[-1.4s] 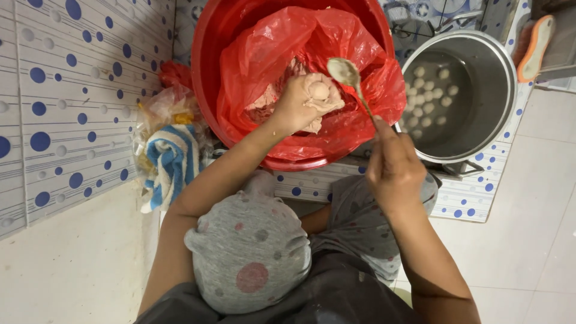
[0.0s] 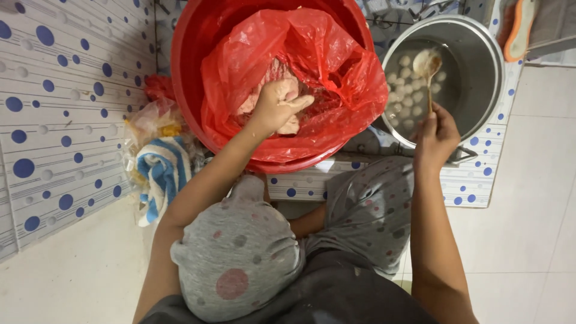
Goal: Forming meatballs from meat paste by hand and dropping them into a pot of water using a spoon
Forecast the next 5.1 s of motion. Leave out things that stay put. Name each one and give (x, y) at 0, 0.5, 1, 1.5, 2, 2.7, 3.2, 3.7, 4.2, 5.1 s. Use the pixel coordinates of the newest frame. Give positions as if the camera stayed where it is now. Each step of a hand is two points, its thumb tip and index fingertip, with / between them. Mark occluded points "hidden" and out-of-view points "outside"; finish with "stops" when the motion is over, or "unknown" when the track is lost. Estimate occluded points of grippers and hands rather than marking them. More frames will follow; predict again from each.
gold metal spoon: (428, 76) (322, 136) (329, 131) (348, 121) (349, 119) (351, 118) (358, 102) (317, 101) (378, 107) (331, 122)
handful of pink meat paste: (287, 103) (299, 99) (283, 101) (297, 105) (291, 97) (290, 100) (291, 96) (297, 109) stops
small round meatball: hidden hidden (280, 90) (293, 98) (291, 96) (288, 93) (289, 91) (293, 95) (366, 85) hidden
left hand: (309, 89)/(292, 92) (327, 123)/(319, 103) (298, 89)/(286, 94) (310, 102)/(303, 99) (316, 98)/(313, 83) (311, 103)/(306, 93) (320, 96)/(313, 78) (313, 94)/(305, 103) (296, 108)/(294, 106) (316, 98)/(303, 83)
right hand: (432, 114)/(430, 104) (342, 150)/(335, 142) (354, 156)/(349, 149) (369, 150)/(364, 141) (370, 149)/(366, 140) (372, 148)/(368, 139) (383, 140)/(377, 128) (342, 146)/(333, 131) (396, 142)/(393, 132) (354, 147)/(349, 143)

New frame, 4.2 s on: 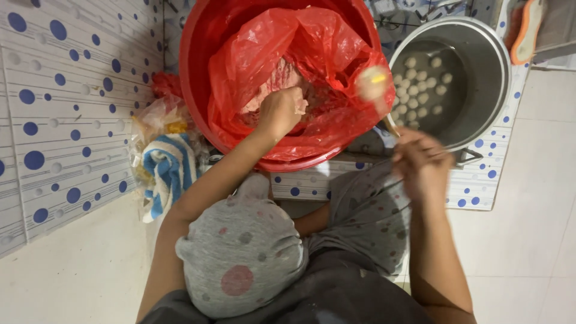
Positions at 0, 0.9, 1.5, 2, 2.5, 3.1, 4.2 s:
gold metal spoon: (383, 106) (336, 121) (327, 130) (334, 126) (341, 123) (344, 121) (349, 125)
handful of pink meat paste: (297, 104) (302, 103) (288, 94) (295, 98) (294, 99) (294, 96) (296, 108)
small round meatball: hidden hidden (284, 89) hidden hidden hidden (334, 107)
left hand: (300, 107)/(299, 105) (322, 96)/(309, 81) (309, 99)/(293, 85) (312, 99)/(311, 94) (319, 110)/(311, 98) (312, 97)/(311, 88) (302, 113)/(299, 111)
right hand: (401, 142)/(397, 132) (358, 146)/(353, 143) (354, 153)/(347, 146) (358, 151)/(353, 144) (363, 149)/(357, 141) (367, 147)/(361, 140) (375, 154)/(370, 145)

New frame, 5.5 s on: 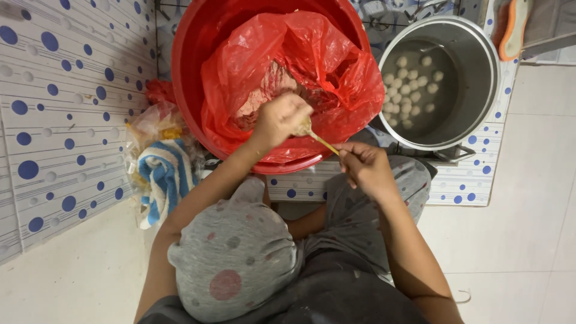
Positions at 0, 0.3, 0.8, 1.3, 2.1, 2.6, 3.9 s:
gold metal spoon: (313, 135) (330, 130) (339, 123) (343, 118) (352, 106) (313, 108) (319, 133)
handful of pink meat paste: (292, 112) (277, 102) (288, 104) (288, 103) (284, 100) (294, 109) (297, 104)
left hand: (314, 114)/(312, 111) (299, 101)/(290, 97) (302, 106)/(301, 91) (300, 99)/(302, 97) (310, 106)/(305, 104) (304, 113)/(303, 110) (312, 107)/(312, 84)
right hand: (342, 152)/(335, 147) (357, 152)/(349, 145) (364, 148)/(357, 140) (368, 144)/(362, 136) (376, 142)/(371, 129) (336, 147)/(328, 134) (340, 149)/(333, 145)

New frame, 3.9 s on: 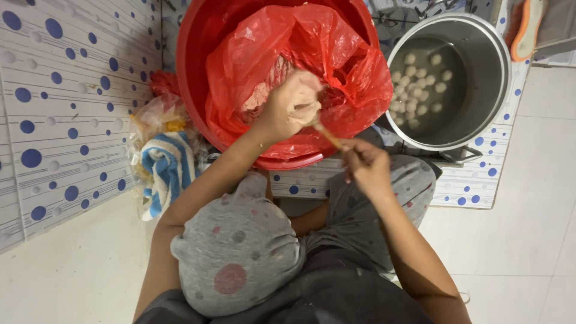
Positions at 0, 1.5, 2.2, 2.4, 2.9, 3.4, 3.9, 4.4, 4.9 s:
gold metal spoon: (324, 131) (364, 101) (355, 101) (331, 99) (324, 125) (423, 105) (357, 102) (317, 123) (297, 120)
handful of pink meat paste: (303, 101) (294, 101) (296, 99) (300, 109) (296, 109) (290, 106) (296, 100) (285, 92) (279, 107)
small round meatball: hidden (294, 96) (295, 95) (298, 96) (309, 110) (413, 96) hidden hidden hidden
left hand: (319, 104)/(320, 81) (318, 108)/(316, 94) (320, 112)/(314, 95) (318, 107)/(315, 110) (301, 115)/(302, 110) (291, 114)/(291, 109) (311, 99)/(299, 94) (297, 104)/(289, 96) (297, 82)/(296, 103)
right hand: (345, 148)/(338, 144) (391, 137)/(384, 126) (380, 141)/(374, 128) (356, 140)/(349, 126) (350, 149)/(345, 141) (431, 119)/(431, 113) (376, 142)/(370, 145) (340, 152)/(334, 143) (330, 145)/(318, 137)

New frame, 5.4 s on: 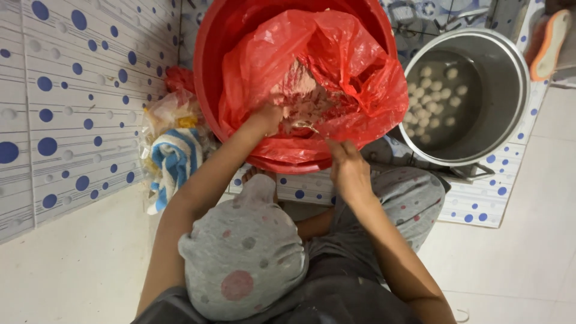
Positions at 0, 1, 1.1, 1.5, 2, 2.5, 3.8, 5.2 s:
gold metal spoon: (311, 129) (297, 170) (308, 172) (318, 163) (342, 138) (357, 148) (377, 193) (372, 237)
red plastic bag: (312, 86) (309, 94) (309, 95) (301, 98) (305, 93) (310, 95) stops
handful of pink meat paste: (277, 113) (304, 107) (280, 97) hidden hidden hidden hidden (292, 180)
left hand: (278, 133)/(279, 115) (302, 112)/(309, 99) (293, 93)/(290, 101) (279, 90)/(273, 89) (271, 117)/(271, 97) (280, 116)/(284, 101) (250, 35)/(241, 103) (304, 158)/(294, 159)
right hand: (335, 154)/(327, 141) (318, 195)/(306, 179) (330, 204)/(318, 179) (343, 195)/(331, 174) (371, 171)/(359, 156) (381, 179)/(371, 165) (402, 231)/(398, 217) (393, 273)/(391, 260)

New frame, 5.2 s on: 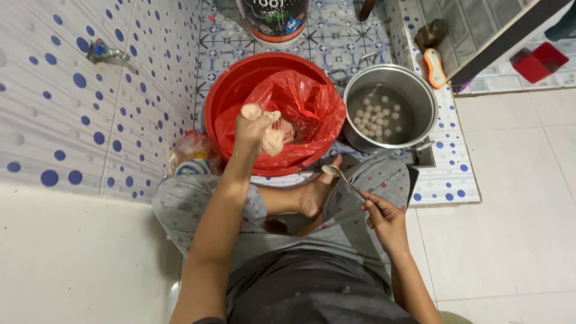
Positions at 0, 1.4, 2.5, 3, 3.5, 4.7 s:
gold metal spoon: (343, 177) (317, 99) (303, 114) (379, 116) (386, 110) (343, 107)
handful of pink meat paste: (270, 136) (269, 113) (283, 124) (280, 136) (278, 144) (283, 106)
small round meatball: (251, 112) hidden (290, 109) (371, 112) hidden hidden
left hand: (274, 116)/(268, 119) (274, 97)/(276, 102) (293, 122)/(293, 121) (282, 128)/(278, 120) (286, 148)/(279, 143) (282, 94)/(288, 102)
right hand: (369, 203)/(364, 192) (337, 117)/(335, 109) (321, 126)/(317, 124) (390, 124)/(387, 121) (394, 123)/(391, 118) (355, 127)/(353, 121)

